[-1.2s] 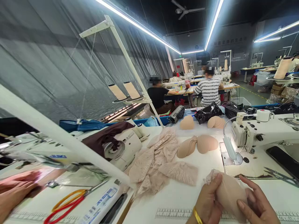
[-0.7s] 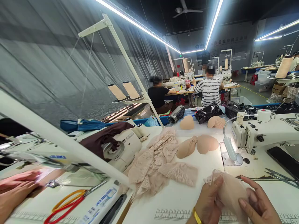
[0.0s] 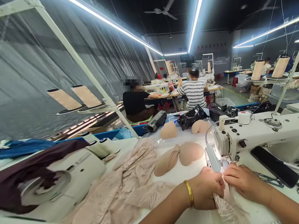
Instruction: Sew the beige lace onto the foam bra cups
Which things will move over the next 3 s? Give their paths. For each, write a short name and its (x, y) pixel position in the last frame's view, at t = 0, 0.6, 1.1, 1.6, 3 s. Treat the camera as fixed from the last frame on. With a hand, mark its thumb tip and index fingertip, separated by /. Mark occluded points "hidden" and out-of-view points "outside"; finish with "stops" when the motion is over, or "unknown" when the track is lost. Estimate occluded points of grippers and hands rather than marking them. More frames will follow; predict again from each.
foam bra cup with beige lace: (226, 196) (225, 193) (224, 192) (225, 188) (227, 175)
left hand: (220, 207)/(219, 207) (219, 202)/(218, 202) (217, 198)/(217, 198) unknown
right hand: (231, 180)/(227, 184) (237, 179)/(224, 177) (234, 176)/(225, 177) (236, 183)/(226, 186) (239, 170)/(233, 170)

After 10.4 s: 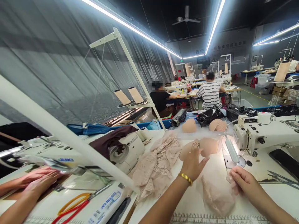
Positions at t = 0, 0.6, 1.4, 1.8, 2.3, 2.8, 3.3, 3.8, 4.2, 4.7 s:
foam bra cup with beige lace: (218, 190) (220, 188) (226, 181) (220, 168) (219, 162) (218, 162) (219, 155) (219, 151) stops
left hand: (210, 157)/(205, 154) (206, 151)/(204, 152) (217, 178)/(217, 176) (226, 186)/(225, 185) (231, 172)/(229, 177) (232, 174)/(233, 173) (234, 172)/(233, 171) (235, 168)/(233, 168) (234, 165)/(235, 164) (225, 160)/(229, 160)
right hand: (231, 170)/(232, 183) (235, 167)/(232, 174) (239, 179)/(231, 172) (236, 176)/(230, 180) (246, 174)/(237, 176) (246, 174)/(233, 172) (247, 173)/(237, 170) (248, 171)/(238, 169) (248, 171)/(239, 171) (241, 170)/(236, 169)

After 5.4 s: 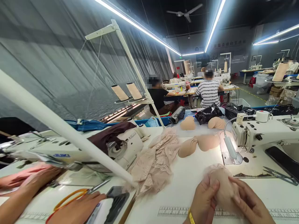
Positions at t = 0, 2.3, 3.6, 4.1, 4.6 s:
foam bra cup with beige lace: (223, 188) (245, 183) (239, 179) (238, 174) (237, 170)
left hand: (218, 179)/(220, 171) (237, 189)/(243, 189) (226, 175)/(231, 176) unknown
right hand: (237, 193)/(230, 178) (245, 163)/(236, 162) unknown

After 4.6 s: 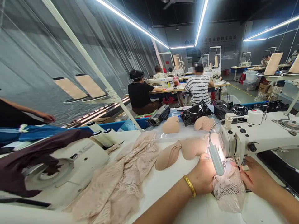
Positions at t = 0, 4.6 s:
foam bra cup with beige lace: (228, 183) (218, 166)
left hand: (221, 180)/(218, 180) (227, 195)/(221, 189)

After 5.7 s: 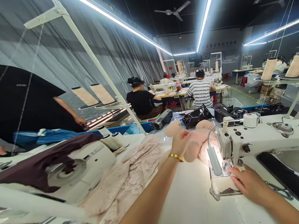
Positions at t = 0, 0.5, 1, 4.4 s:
foam bra cup with beige lace: (208, 153) (203, 169) (199, 169) (120, 153)

